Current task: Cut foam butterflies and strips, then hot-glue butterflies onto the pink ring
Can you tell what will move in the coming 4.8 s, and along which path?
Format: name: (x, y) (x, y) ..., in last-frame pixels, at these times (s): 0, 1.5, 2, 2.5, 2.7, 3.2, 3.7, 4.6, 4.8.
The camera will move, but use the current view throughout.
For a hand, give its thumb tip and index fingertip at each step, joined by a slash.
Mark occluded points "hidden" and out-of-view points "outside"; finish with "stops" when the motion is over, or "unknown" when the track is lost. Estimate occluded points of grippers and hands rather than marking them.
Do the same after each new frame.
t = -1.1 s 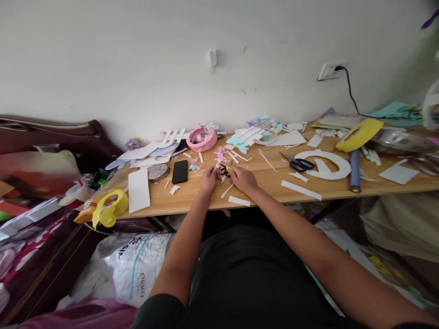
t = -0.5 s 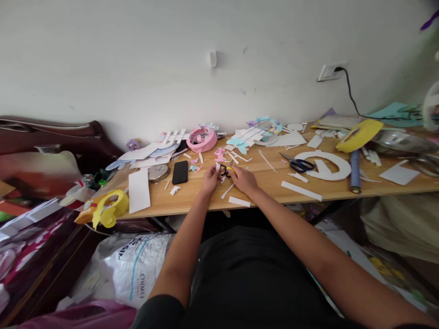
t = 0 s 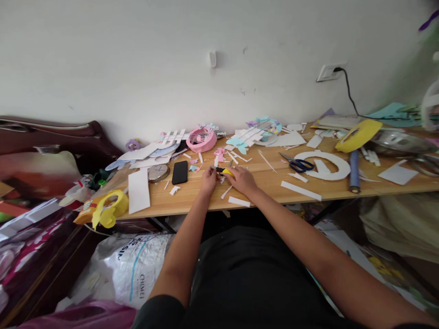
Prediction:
yellow and black utility knife: (226, 171) (235, 168) (238, 167) (251, 160) (241, 165) (242, 164) (238, 165) stops
small white foam piece: (216, 165) (227, 173) (227, 172) (225, 170) (228, 170) stops
left hand: (218, 167)/(219, 171) (228, 173)/(228, 171) (228, 173)/(228, 170) (224, 170)/(227, 168) (226, 172)/(229, 169) (228, 173)/(228, 173) (225, 171)/(223, 168) (229, 176)/(229, 172) (228, 175)/(229, 172)
right hand: (226, 174)/(227, 171) (227, 173)/(231, 164) (232, 169)/(233, 167) (243, 161)/(246, 159) (235, 167)/(237, 163) (234, 168)/(234, 166) (231, 171)/(232, 167) stops

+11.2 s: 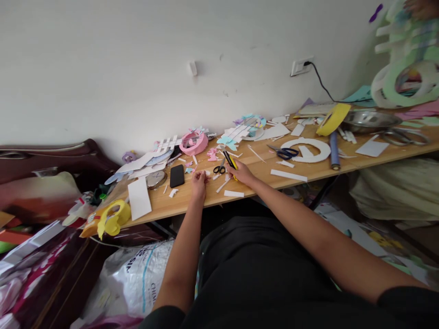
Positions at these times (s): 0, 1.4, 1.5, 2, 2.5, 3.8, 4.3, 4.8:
yellow and black utility knife: (230, 163) (220, 174) (220, 175) (226, 165) (228, 167) (239, 176) (236, 158) (220, 153)
small white foam piece: (207, 173) (202, 182) (203, 183) hidden hidden hidden hidden (207, 163)
left hand: (205, 171)/(208, 174) (209, 182)/(207, 185) (208, 182)/(207, 184) (228, 191)/(231, 183) (220, 185)/(226, 183) (220, 183)/(221, 177) (225, 175)/(229, 174) (207, 164)/(208, 161)
right hand: (226, 167)/(226, 166) (222, 178)/(220, 174) (222, 178)/(219, 175) (228, 167)/(226, 164) (228, 168)/(226, 166) (242, 180)/(240, 174) (233, 160)/(233, 160) (220, 156)/(219, 151)

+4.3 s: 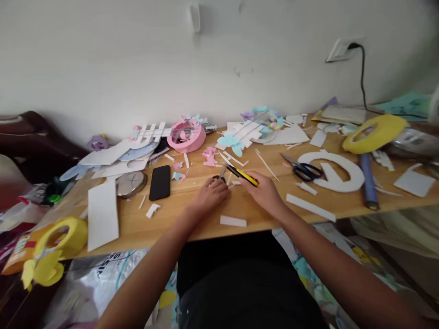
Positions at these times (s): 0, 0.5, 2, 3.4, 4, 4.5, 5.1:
yellow and black utility knife: (245, 176) (222, 161) (215, 164) (217, 166) stops
left hand: (226, 196)/(231, 193) (203, 172)/(203, 166) (201, 174)/(202, 174) stops
right hand: (242, 180)/(240, 177) (222, 165)/(220, 158) (226, 170)/(217, 160) (226, 167)/(221, 161) (227, 166)/(222, 161) (226, 165)/(222, 166) (228, 167)/(223, 161)

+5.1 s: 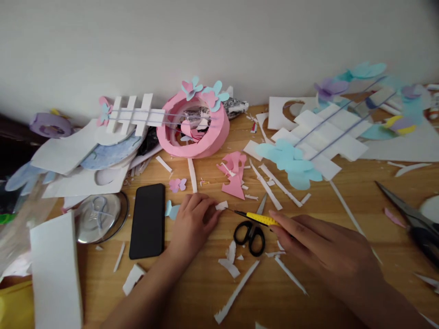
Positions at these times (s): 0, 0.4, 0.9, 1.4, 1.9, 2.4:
left hand: (218, 210)/(217, 204) (216, 209)/(216, 203) (216, 210)/(219, 207) (218, 211)/(220, 207) (218, 209)/(215, 212) (218, 209)/(216, 211)
right hand: (284, 228)/(272, 213) (278, 228)/(267, 212) (272, 226)/(260, 208) (273, 226)/(263, 208) (284, 226)/(267, 210) (279, 227)/(267, 209)

